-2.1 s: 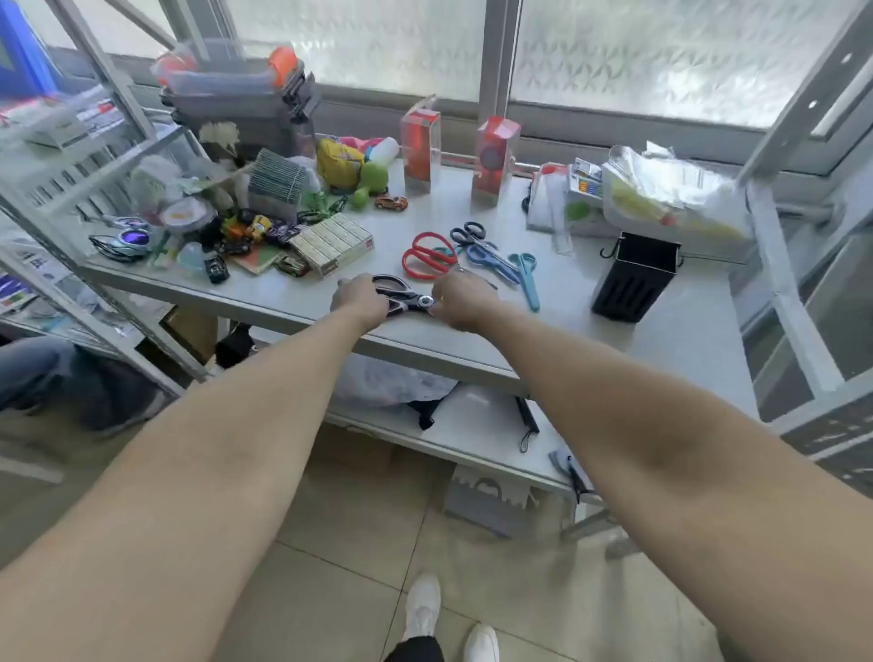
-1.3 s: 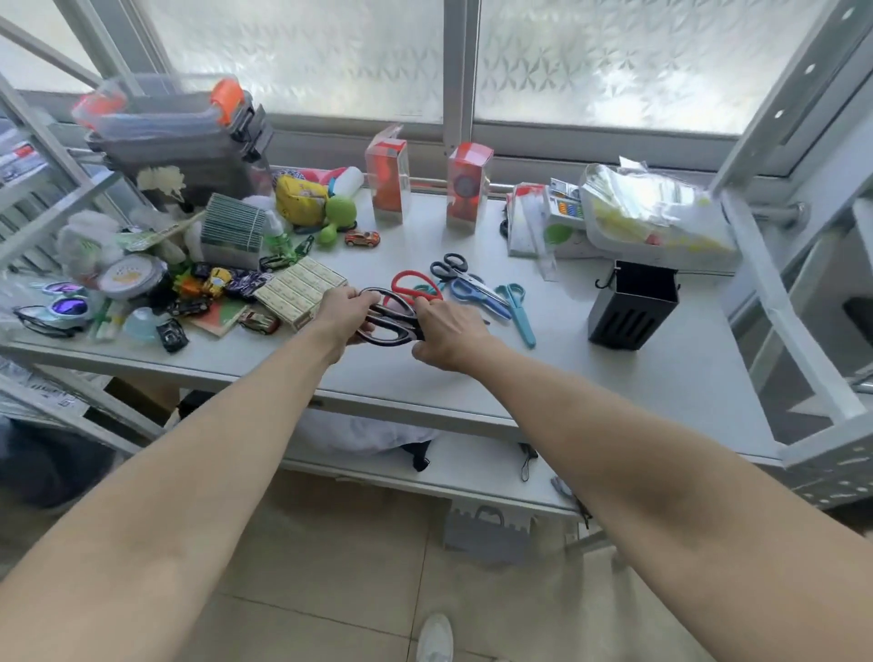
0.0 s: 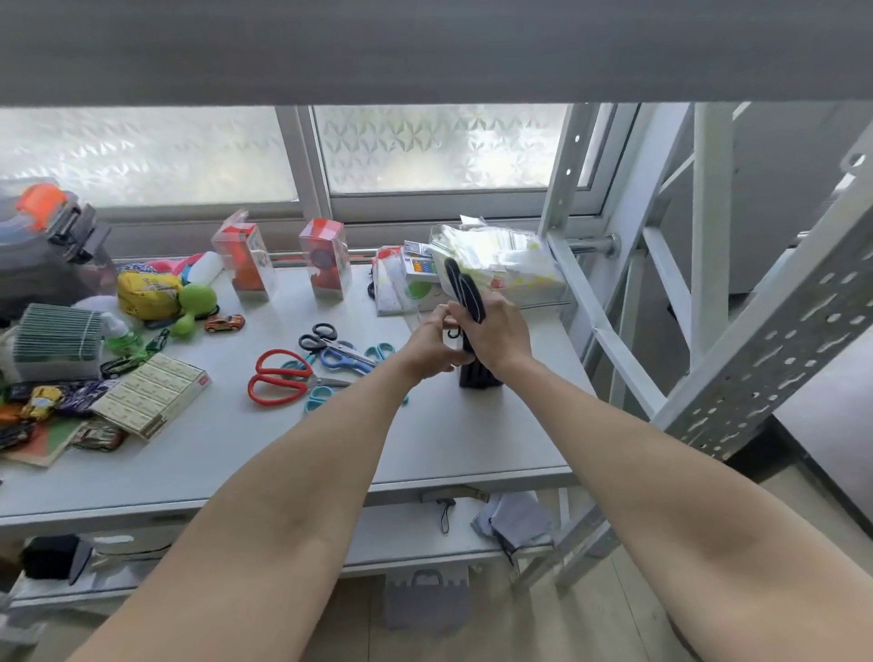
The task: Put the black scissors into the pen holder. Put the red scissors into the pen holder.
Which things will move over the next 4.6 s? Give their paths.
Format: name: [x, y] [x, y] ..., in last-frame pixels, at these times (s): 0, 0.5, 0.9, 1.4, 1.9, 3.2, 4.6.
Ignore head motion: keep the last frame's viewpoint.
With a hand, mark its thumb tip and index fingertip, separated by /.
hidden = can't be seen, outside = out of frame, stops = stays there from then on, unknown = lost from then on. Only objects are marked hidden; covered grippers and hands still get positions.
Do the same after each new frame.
red scissors: [288, 378] [288, 378] [288, 378] [288, 378] [285, 376] [488, 326] [479, 320]
left hand: [471, 356]/[463, 315] [474, 358]/[468, 323] [476, 356]/[466, 319] [350, 350]/[349, 338] [243, 383]/[233, 371] [416, 326]/[409, 308] [477, 360]/[468, 319]
right hand: [455, 301]/[465, 308] [455, 292]/[466, 302] [467, 291]/[472, 302] [431, 294]/[432, 309] [311, 381]/[316, 382] [469, 333]/[483, 317] [497, 279]/[484, 318]

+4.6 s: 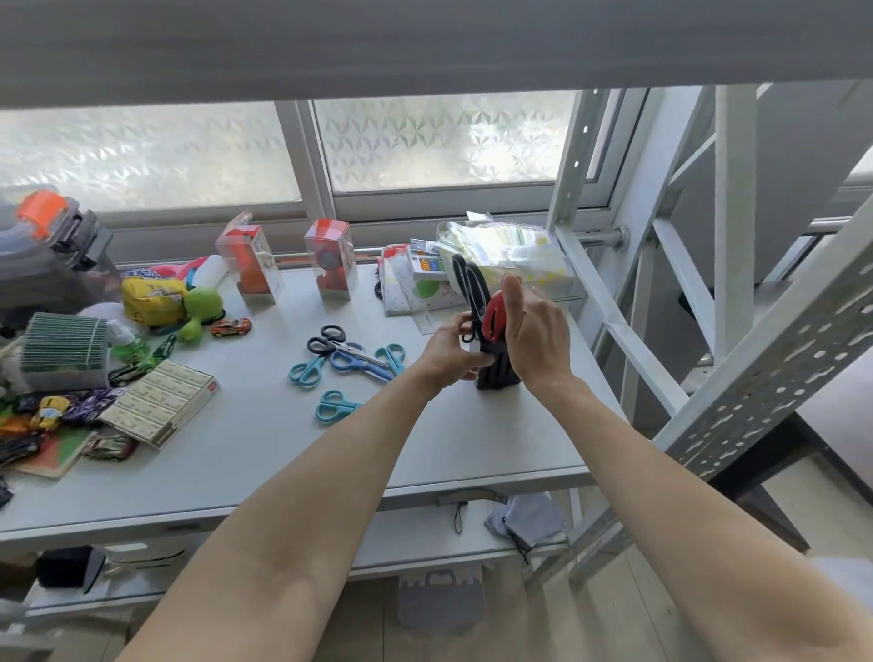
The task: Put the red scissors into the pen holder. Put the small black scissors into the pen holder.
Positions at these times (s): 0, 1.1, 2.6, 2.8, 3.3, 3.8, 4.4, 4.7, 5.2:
small black scissors: [331, 343] [331, 339] [472, 350] [566, 337] [562, 268] [523, 278] [511, 307] [505, 322] [500, 320]
left hand: [491, 360]/[480, 318] [308, 339]/[301, 327] [421, 330]/[418, 320] [480, 359]/[453, 308] [508, 357]/[486, 320] [504, 358]/[494, 337] [514, 358]/[498, 338] [514, 363]/[498, 337] [485, 368]/[459, 314]
right hand: [512, 277]/[498, 316] [407, 343]/[401, 347] [462, 359]/[471, 349] [553, 335]/[570, 330] [549, 277]/[558, 273] [512, 284]/[521, 281] [506, 300]/[501, 312] [519, 299]/[506, 308] [531, 313]/[533, 297]

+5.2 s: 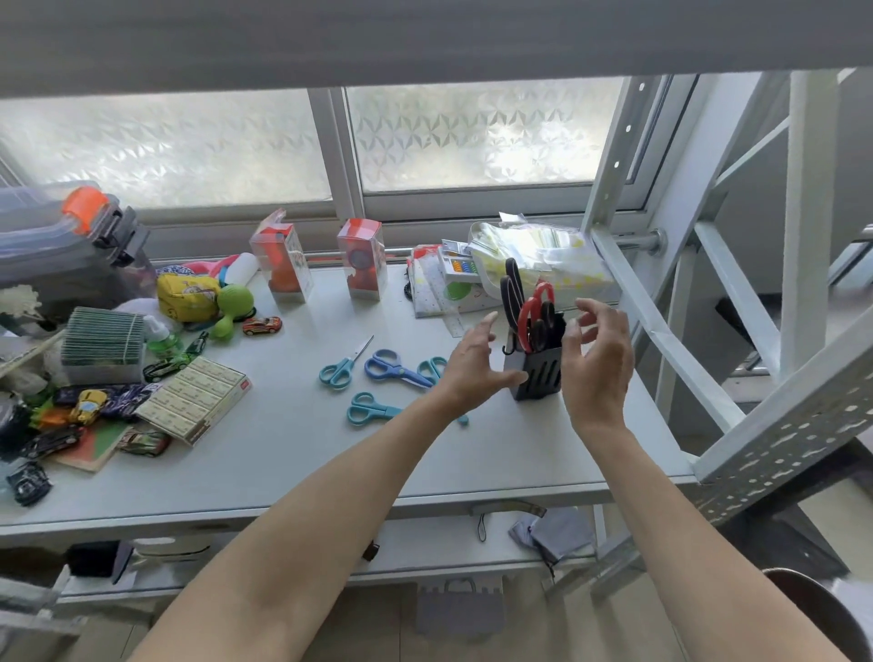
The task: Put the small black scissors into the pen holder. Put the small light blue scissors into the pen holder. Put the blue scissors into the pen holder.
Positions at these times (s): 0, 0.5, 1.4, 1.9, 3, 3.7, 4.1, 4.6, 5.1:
light blue scissors with blade cover: [375, 411] [371, 409] [564, 354] [580, 306] [558, 332] stops
light blue scissors with blade cover: [435, 370] [435, 370] [435, 370] [435, 370] [437, 375] [523, 382] [659, 293] [573, 311] [566, 332]
left hand: [523, 375]/[496, 318] [331, 398]/[335, 384] [486, 361]/[479, 343] [531, 364]/[529, 337] [402, 383]/[408, 365] [509, 367]/[509, 367] [529, 373]/[497, 327] [535, 365]/[525, 336] [508, 364]/[492, 324]
right hand: [576, 319]/[579, 302] [394, 413]/[387, 392] [542, 347]/[546, 345] [562, 310]/[578, 289] [439, 391]/[452, 372] [509, 397]/[515, 394] [640, 293]/[646, 292] [573, 306]/[570, 338] [596, 321]/[591, 316]

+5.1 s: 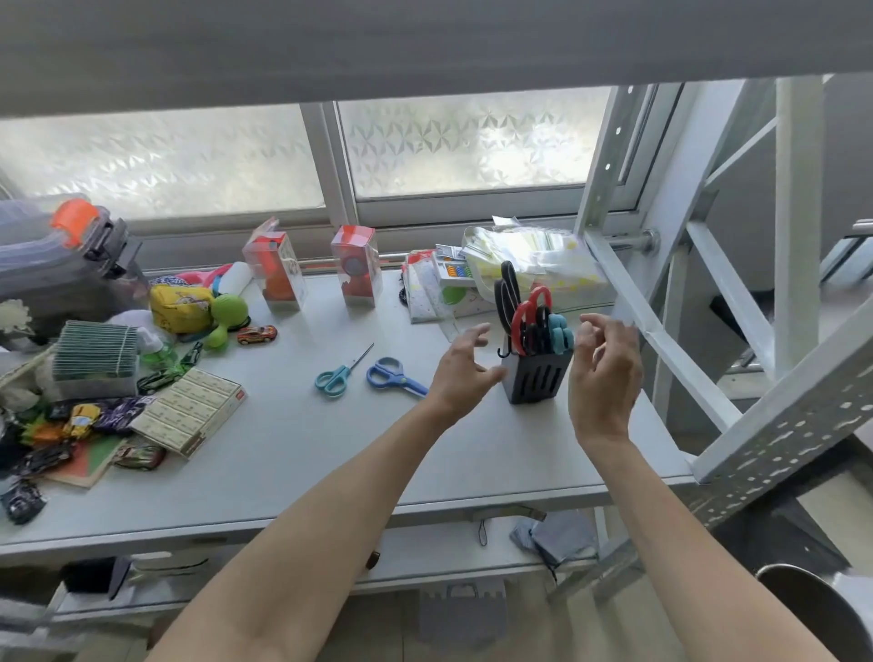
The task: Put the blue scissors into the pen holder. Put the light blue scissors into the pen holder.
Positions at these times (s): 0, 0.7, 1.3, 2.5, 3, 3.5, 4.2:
blue scissors: [396, 377] [388, 373] [455, 388] [602, 296] [574, 327] [563, 329] [563, 329]
left hand: [505, 368]/[488, 328] [362, 392]/[367, 363] [424, 363]/[435, 364] [533, 371]/[526, 342] [534, 373]/[524, 342] [526, 376]/[510, 333] [327, 387]/[308, 378]
right hand: [591, 324]/[585, 319] [417, 385]/[412, 375] [458, 401]/[459, 387] [585, 304]/[588, 308] [564, 323]/[570, 318] [572, 305]/[577, 304] [361, 381]/[349, 353]

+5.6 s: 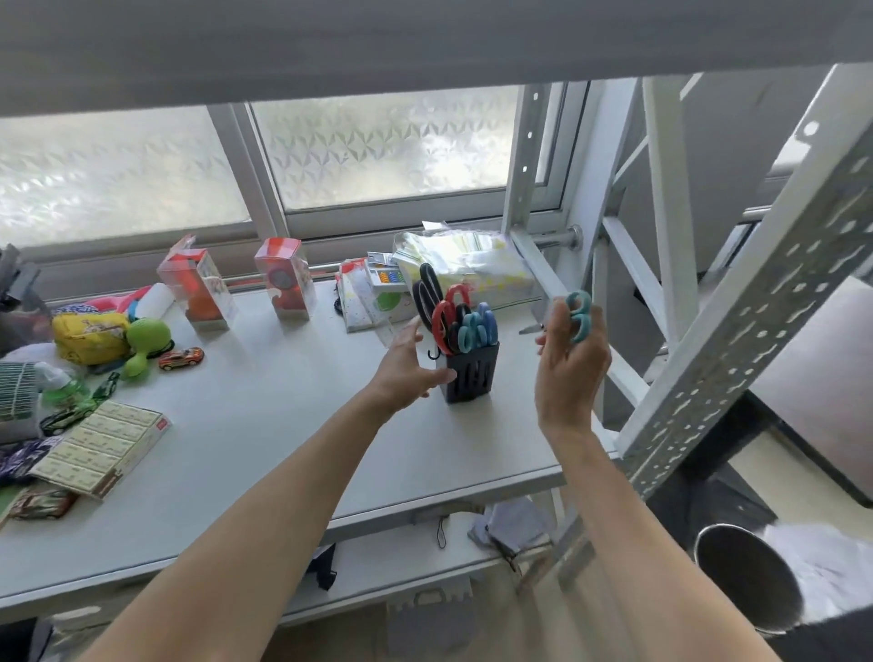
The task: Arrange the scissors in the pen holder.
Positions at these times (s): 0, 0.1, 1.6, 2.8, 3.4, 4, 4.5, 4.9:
large black scissors: [427, 299] [427, 299] [427, 299] [417, 310] [414, 311] [430, 306] [418, 313] [417, 311]
red scissors: [446, 319] [446, 319] [446, 319] [433, 315] [430, 316] [444, 311] [434, 315] [430, 312]
light blue scissors with bare blades: [576, 318] [574, 299] [495, 317] [485, 324] [483, 325] [496, 323] [488, 320] [481, 324]
left hand: [453, 375]/[425, 322] [460, 374]/[441, 330] [465, 368]/[452, 326] [457, 363]/[455, 334] [452, 365]/[452, 336] [461, 358]/[457, 321] [456, 358]/[452, 330] [452, 356]/[442, 322]
right hand: [561, 302]/[554, 311] [562, 283]/[555, 296] [483, 304]/[475, 315] [482, 294]/[468, 305] [472, 296]/[473, 301] [477, 297]/[486, 301] [463, 355]/[460, 312] [464, 349]/[454, 316]

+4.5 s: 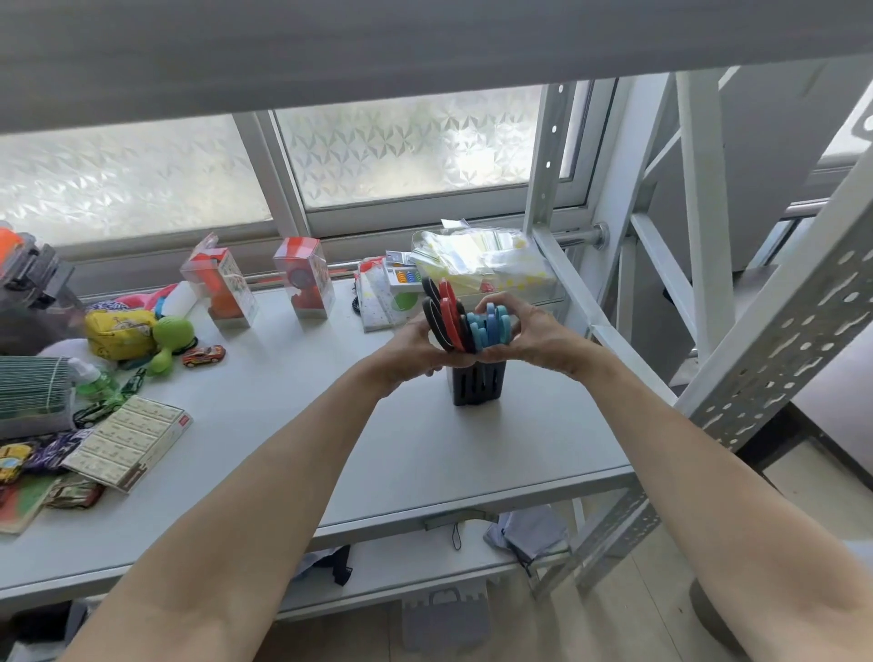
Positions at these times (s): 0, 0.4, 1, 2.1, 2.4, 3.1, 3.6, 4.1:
light blue scissors with bare blades: [506, 325] [498, 328] [494, 331] [490, 326] [493, 328] [492, 331] stops
left hand: [472, 362]/[469, 334] [467, 361]/[458, 325] [466, 363]/[458, 328] [481, 361]/[456, 315] [484, 364]/[460, 322] [471, 357]/[445, 304] [460, 351]/[422, 281] [456, 358]/[434, 313]
right hand: [479, 360]/[477, 315] [481, 354]/[471, 319] [468, 356]/[470, 319] [477, 332]/[473, 308] [489, 330]/[479, 305] [484, 344]/[478, 317] [483, 357]/[488, 309] [496, 327]/[491, 312]

